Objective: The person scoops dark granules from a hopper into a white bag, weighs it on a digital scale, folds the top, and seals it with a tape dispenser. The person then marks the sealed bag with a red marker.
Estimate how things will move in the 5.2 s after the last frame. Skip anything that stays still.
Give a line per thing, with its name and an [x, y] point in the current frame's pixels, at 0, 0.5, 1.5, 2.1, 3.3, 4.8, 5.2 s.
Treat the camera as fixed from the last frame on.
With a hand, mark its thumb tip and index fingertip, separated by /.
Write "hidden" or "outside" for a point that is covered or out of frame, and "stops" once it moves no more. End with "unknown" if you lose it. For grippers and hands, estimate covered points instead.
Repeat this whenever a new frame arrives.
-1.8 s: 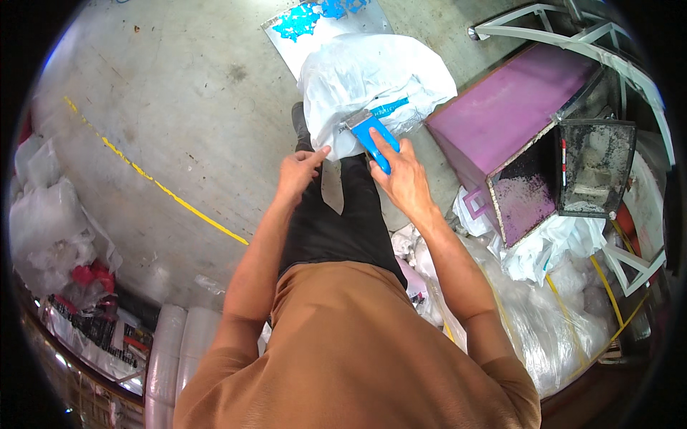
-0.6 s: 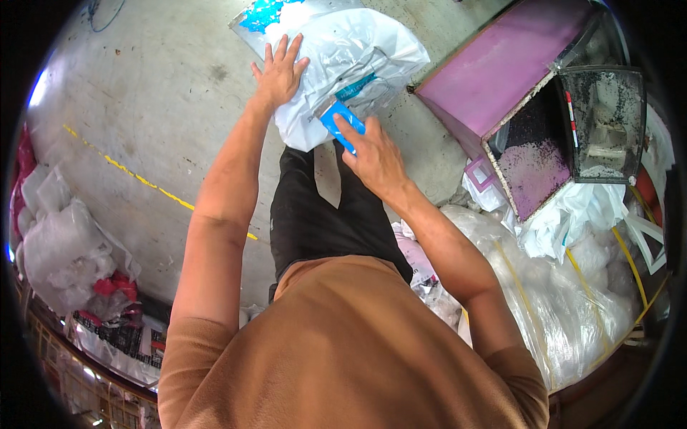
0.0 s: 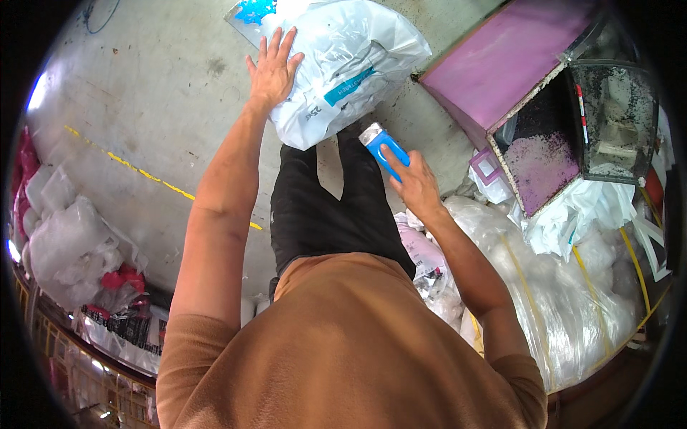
blue tape dispenser with tape roll: [384, 150] [378, 136] [436, 186] [450, 168] [486, 134] [539, 59] outside
right hand: [394, 180]/[385, 150] [383, 157]/[379, 132] [439, 184]/[447, 172] [465, 171]/[463, 162] [511, 149]/[497, 127] [563, 67]/[537, 45] outside

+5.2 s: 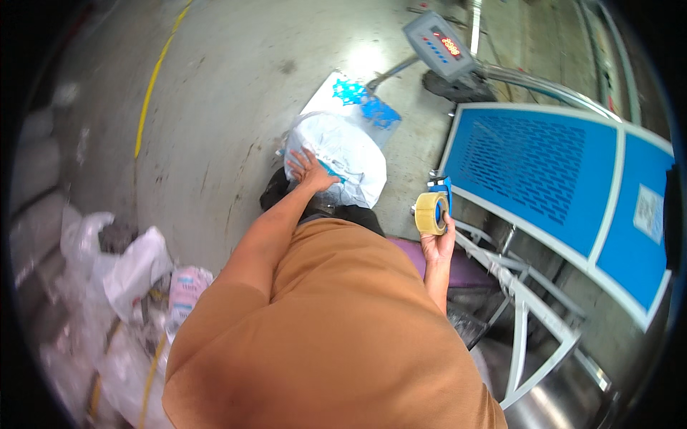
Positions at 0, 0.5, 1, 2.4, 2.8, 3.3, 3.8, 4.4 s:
blue tape dispenser with tape roll: [434, 208] [412, 166] [342, 179] [305, 143] [304, 145] [306, 146] [371, 172] [397, 184]
left hand: [337, 180]/[302, 148] [315, 166]/[284, 155] [320, 164]/[329, 163] [306, 168]/[305, 167] [388, 189]/[389, 175] [367, 182]/[368, 179] [360, 177]/[360, 173] [355, 179]/[342, 175]
right hand: [447, 217]/[439, 206] [426, 162]/[412, 158] [360, 191]/[345, 165] [309, 152]/[308, 142] [304, 153]/[304, 141] [310, 153]/[303, 139] [386, 188]/[371, 169] [406, 197]/[396, 184]

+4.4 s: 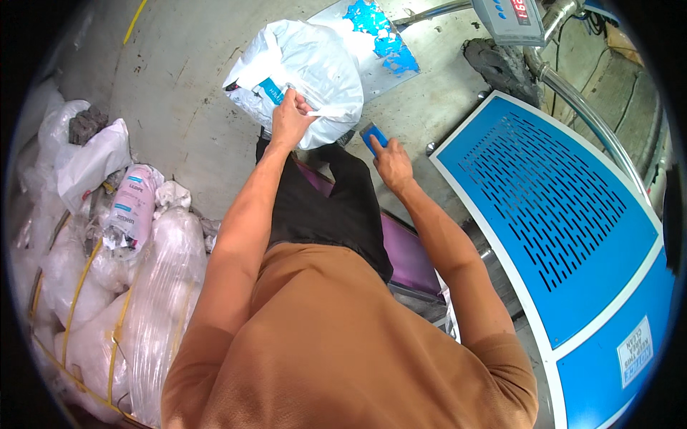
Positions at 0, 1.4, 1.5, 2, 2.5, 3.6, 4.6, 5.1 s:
blue tape dispenser with tape roll: [374, 138] [274, 122] [250, 108] [258, 113] [272, 114] [406, 205] [299, 215] [292, 225]
left hand: [317, 113]/[301, 103] [267, 105]/[278, 107] [255, 83]/[263, 85] [264, 78]/[262, 84] [279, 64]/[247, 57] [261, 61]/[235, 52] [318, 167]/[298, 180] [317, 155]/[316, 163]
right hand: [379, 158]/[373, 139] [288, 152]/[278, 110] [266, 144]/[245, 101] [273, 143]/[253, 107] [287, 153]/[268, 118] [402, 210]/[403, 203] [300, 231]/[323, 207] [287, 240]/[321, 227]

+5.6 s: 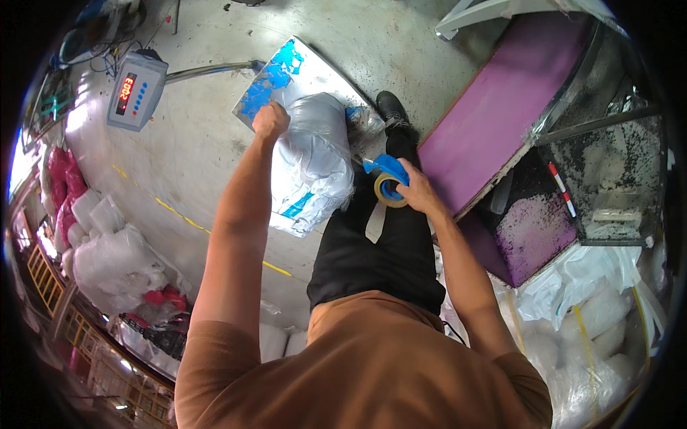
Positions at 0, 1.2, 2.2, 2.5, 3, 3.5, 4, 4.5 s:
blue tape dispenser with tape roll: [390, 180] [344, 199] [293, 228] [295, 233] [290, 236] [230, 140] [355, 56] [366, 179]
left hand: [282, 112]/[276, 110] [316, 122]/[299, 95] [275, 182]/[249, 155] [285, 244]/[288, 237] [279, 244]/[265, 239] [299, 205]/[270, 182] [279, 194]/[246, 173] [275, 194]/[243, 174]
right hand: [398, 185]/[402, 157] [351, 206]/[368, 185] [286, 234]/[296, 225] [292, 240]/[300, 232] [287, 232]/[282, 226] [225, 131]/[229, 126] [367, 65]/[376, 42] [367, 192]/[382, 173]

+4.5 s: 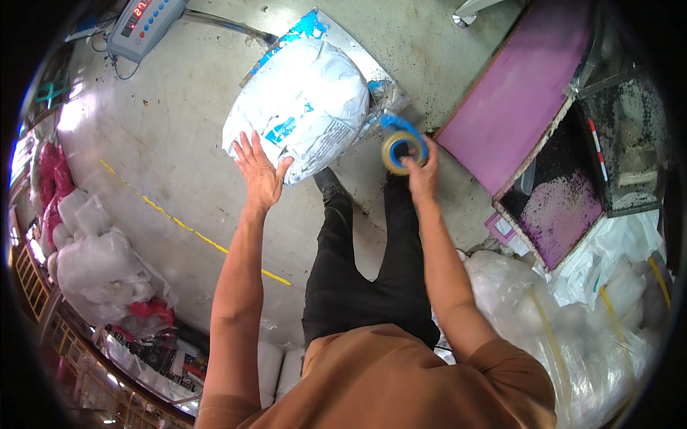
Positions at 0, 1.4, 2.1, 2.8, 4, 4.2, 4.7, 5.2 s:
blue tape dispenser with tape roll: [403, 146] [251, 193] [419, 25] [414, 161] [398, 204] [356, 228] [314, 213] [319, 199]
left hand: [293, 160]/[253, 134] [327, 194]/[306, 169] [340, 181]/[290, 156] [381, 128]/[312, 95] [330, 202]/[342, 199] [304, 188]/[324, 199] [221, 117]/[226, 117] [274, 114]/[246, 106]
right hand: [405, 160]/[420, 139] [237, 186]/[233, 182] [428, 31]/[436, 11] [432, 161]/[424, 137] [420, 195]/[401, 193] [368, 233]/[370, 198] [338, 245]/[312, 211] [334, 225]/[316, 190]

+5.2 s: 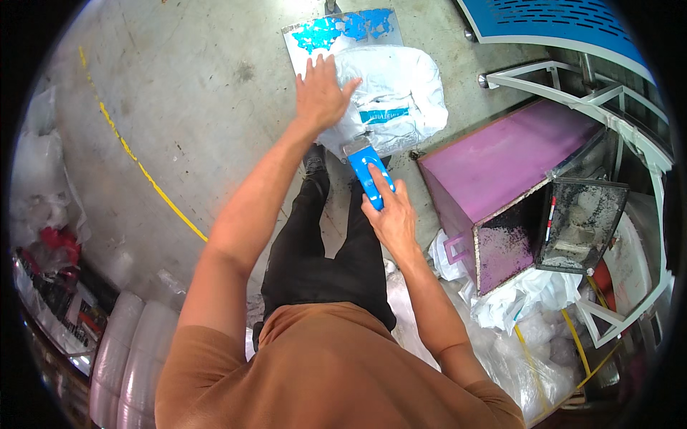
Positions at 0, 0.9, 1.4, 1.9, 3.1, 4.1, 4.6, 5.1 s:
blue tape dispenser with tape roll: [369, 174] [398, 211] [432, 210] [447, 204] [435, 177] [442, 207] [419, 199] [398, 182]
left hand: [349, 79]/[324, 56] [345, 80]/[325, 56] [405, 142]/[390, 143] [428, 165]/[424, 169] [420, 75]/[392, 43] [433, 156]/[422, 184] [345, 50]/[342, 52] [355, 56]/[330, 32]
right hand: [370, 202]/[373, 165] [400, 216]/[406, 201] [447, 216]/[436, 206] [448, 223]/[469, 195] [436, 202]/[441, 175] [456, 215]/[451, 196] [415, 228]/[429, 199] [394, 205]/[403, 174]

